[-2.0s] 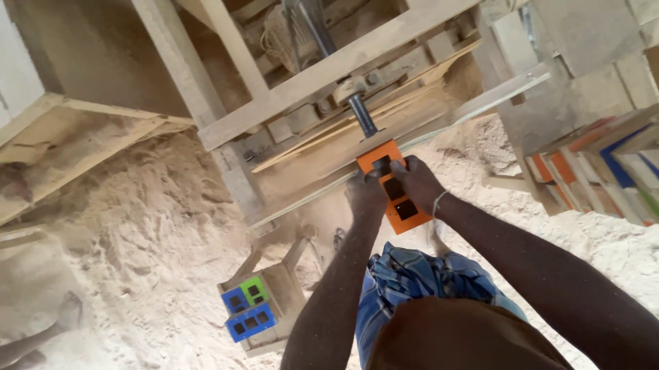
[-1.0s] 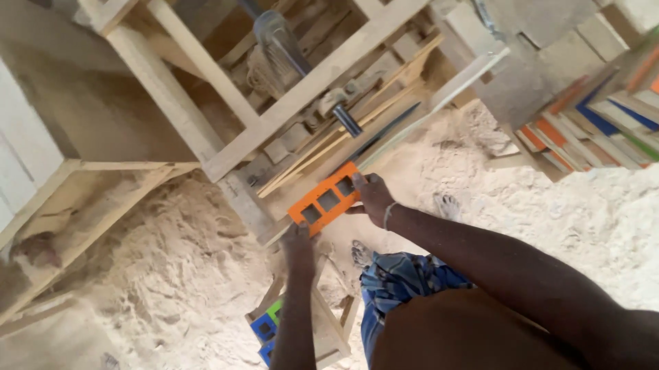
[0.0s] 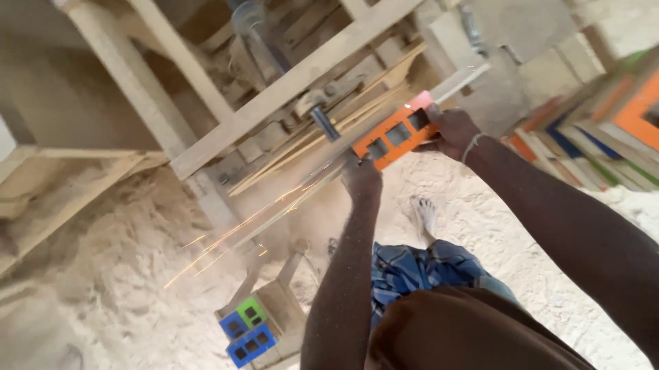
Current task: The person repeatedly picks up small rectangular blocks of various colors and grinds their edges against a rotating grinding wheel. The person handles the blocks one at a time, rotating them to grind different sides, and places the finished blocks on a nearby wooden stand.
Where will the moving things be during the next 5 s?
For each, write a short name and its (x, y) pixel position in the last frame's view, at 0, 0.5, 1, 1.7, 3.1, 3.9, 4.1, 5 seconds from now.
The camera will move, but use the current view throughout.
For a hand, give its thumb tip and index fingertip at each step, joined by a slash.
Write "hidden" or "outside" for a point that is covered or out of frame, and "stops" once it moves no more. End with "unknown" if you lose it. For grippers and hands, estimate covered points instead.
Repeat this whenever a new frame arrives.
orange block with three square holes: (396, 134) (392, 183) (315, 193) (364, 162) outside hidden hidden hidden
blue block with three square holes: (251, 345) (251, 345) (251, 345) (251, 345) hidden (241, 313) (253, 279) (340, 182)
left hand: (366, 154)/(365, 152) (349, 219)/(335, 198) (286, 209)/(293, 204) (336, 188)/(327, 177) (417, 258)/(411, 241) (250, 280)/(244, 308) (275, 277)/(254, 279) (319, 169)/(311, 165)
right hand: (431, 101)/(419, 116) (436, 168)/(423, 143) (338, 163)/(335, 168) (401, 138)/(388, 147) (629, 108)/outside unknown

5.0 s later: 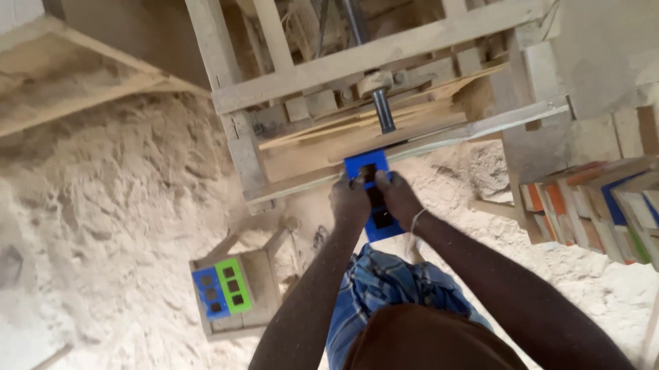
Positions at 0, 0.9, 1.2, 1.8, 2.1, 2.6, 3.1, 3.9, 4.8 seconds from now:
blue block with three square holes: (375, 195) (378, 215) (331, 193) (433, 166) (446, 195) (376, 199) (407, 190) (340, 197) (480, 190)
left hand: (359, 176)/(349, 169) (347, 228)/(338, 214) (302, 205)/(307, 200) (395, 176)/(394, 173) (405, 196)/(397, 179) (361, 180)/(361, 177) (388, 170)/(384, 167) (310, 207)/(313, 201) (428, 197)/(417, 181)
right hand: (379, 170)/(375, 180) (415, 196)/(407, 192) (372, 177)/(363, 185) (473, 153)/(454, 160) (469, 183)/(499, 156) (380, 167)/(380, 178) (409, 159)/(408, 173) (376, 181)/(365, 189) (514, 185)/(503, 157)

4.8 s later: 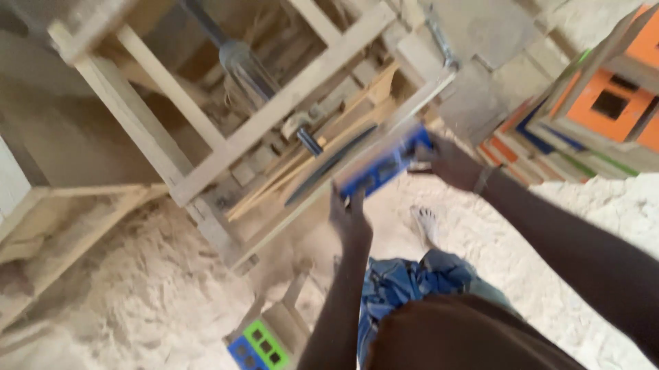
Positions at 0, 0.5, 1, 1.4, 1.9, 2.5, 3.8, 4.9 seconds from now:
blue block with three square holes: (385, 163) (346, 204) (325, 176) (359, 152) (358, 236) (354, 242) (345, 252) (327, 234)
left hand: (355, 185)/(344, 176) (318, 231)/(310, 219) (299, 192)/(301, 192) (338, 173)/(336, 175) (315, 233)/(338, 220) (313, 248)/(328, 229) (327, 280)/(303, 258) (306, 230)/(306, 219)
right hand: (416, 149)/(406, 129) (379, 186)/(372, 178) (349, 157)/(345, 163) (384, 131)/(381, 132) (364, 256)/(381, 226) (368, 254)/(367, 248) (380, 257)/(373, 210) (329, 215)/(329, 213)

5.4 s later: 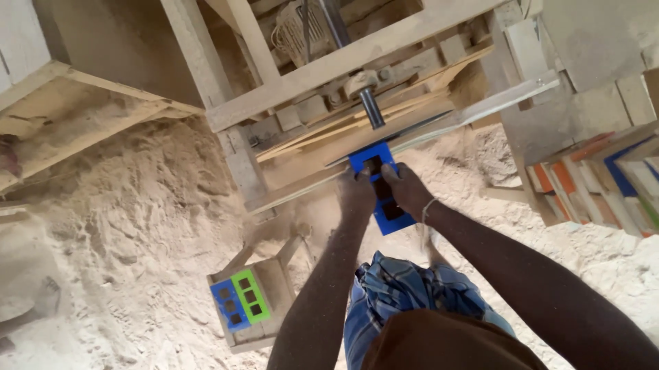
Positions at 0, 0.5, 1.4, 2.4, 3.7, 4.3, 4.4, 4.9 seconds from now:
blue block with three square holes: (383, 189) (424, 208) (343, 171) (502, 172) hidden hidden hidden hidden
green block with three square holes: (250, 296) (250, 296) (250, 296) hidden (263, 272) (368, 212) (369, 200) (382, 181)
left hand: (364, 167)/(362, 164) (397, 216)/(372, 199) (307, 195)/(317, 195) (460, 271)/(454, 251) (299, 265)/(287, 262) (350, 197)/(351, 187) (350, 185)/(354, 182) (366, 172)/(367, 171)
right hand: (385, 164)/(383, 173) (427, 217)/(430, 184) (376, 162)/(375, 157) (546, 171)/(589, 123) (423, 269)/(419, 233) (372, 176)/(365, 182) (370, 167)/(366, 180) (387, 155)/(387, 170)

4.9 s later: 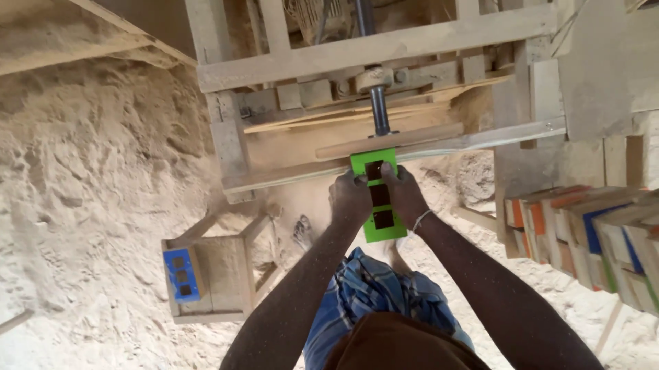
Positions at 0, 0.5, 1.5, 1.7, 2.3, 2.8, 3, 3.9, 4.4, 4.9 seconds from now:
green block with three square holes: (379, 195) (474, 231) (382, 196) (427, 190) (544, 239) (412, 242) (396, 223) (496, 259) outside (383, 225)
left hand: (361, 178)/(361, 176) (411, 184)/(408, 177) (323, 199)/(325, 196) (360, 192)/(361, 193) (415, 204)/(411, 188) (361, 196)/(363, 195) (354, 184)/(353, 183) (416, 198)/(410, 188) (404, 263)/(408, 236) (357, 179)/(356, 179)
right hand: (386, 165)/(382, 178) (439, 172)/(426, 171) (395, 172)/(384, 176) (436, 166)/(423, 172) (490, 181)/(516, 160) (376, 186)/(369, 190) (370, 174)/(367, 183) (441, 195)/(432, 184) (435, 263)/(436, 220) (373, 167)/(373, 180)

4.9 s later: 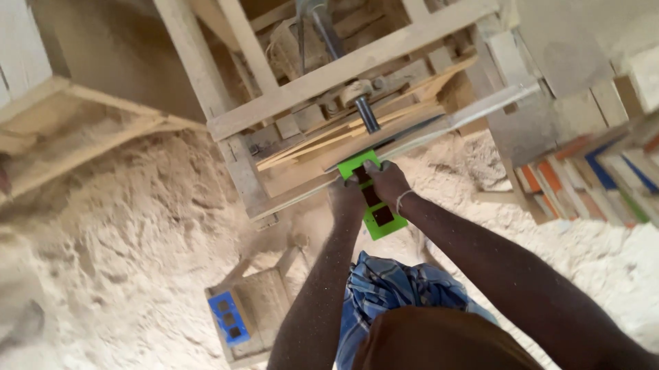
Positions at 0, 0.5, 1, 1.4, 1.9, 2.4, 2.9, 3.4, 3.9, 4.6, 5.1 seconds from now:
green block with three square holes: (372, 194) (416, 172) (377, 213) (340, 188) (400, 165) (437, 156) (412, 207) (345, 187) (386, 175) (385, 184) (413, 147)
left hand: (356, 176)/(357, 177) (395, 151)/(391, 155) (349, 230)/(340, 221) (314, 205)/(317, 203) (371, 182)/(368, 179) (406, 174)/(399, 166) (378, 229)/(358, 207) (317, 210)/(322, 207) (357, 187)/(350, 191) (354, 210)/(338, 196) (376, 176)/(370, 172)
right hand: (369, 162)/(373, 175) (409, 138)/(409, 158) (407, 193)/(401, 187) (371, 172)/(367, 179) (433, 146)/(423, 156) (483, 137)/(462, 139) (453, 202)/(451, 171) (378, 173)/(372, 177) (419, 156)/(406, 169) (430, 173)/(418, 168) (453, 134)/(443, 134)

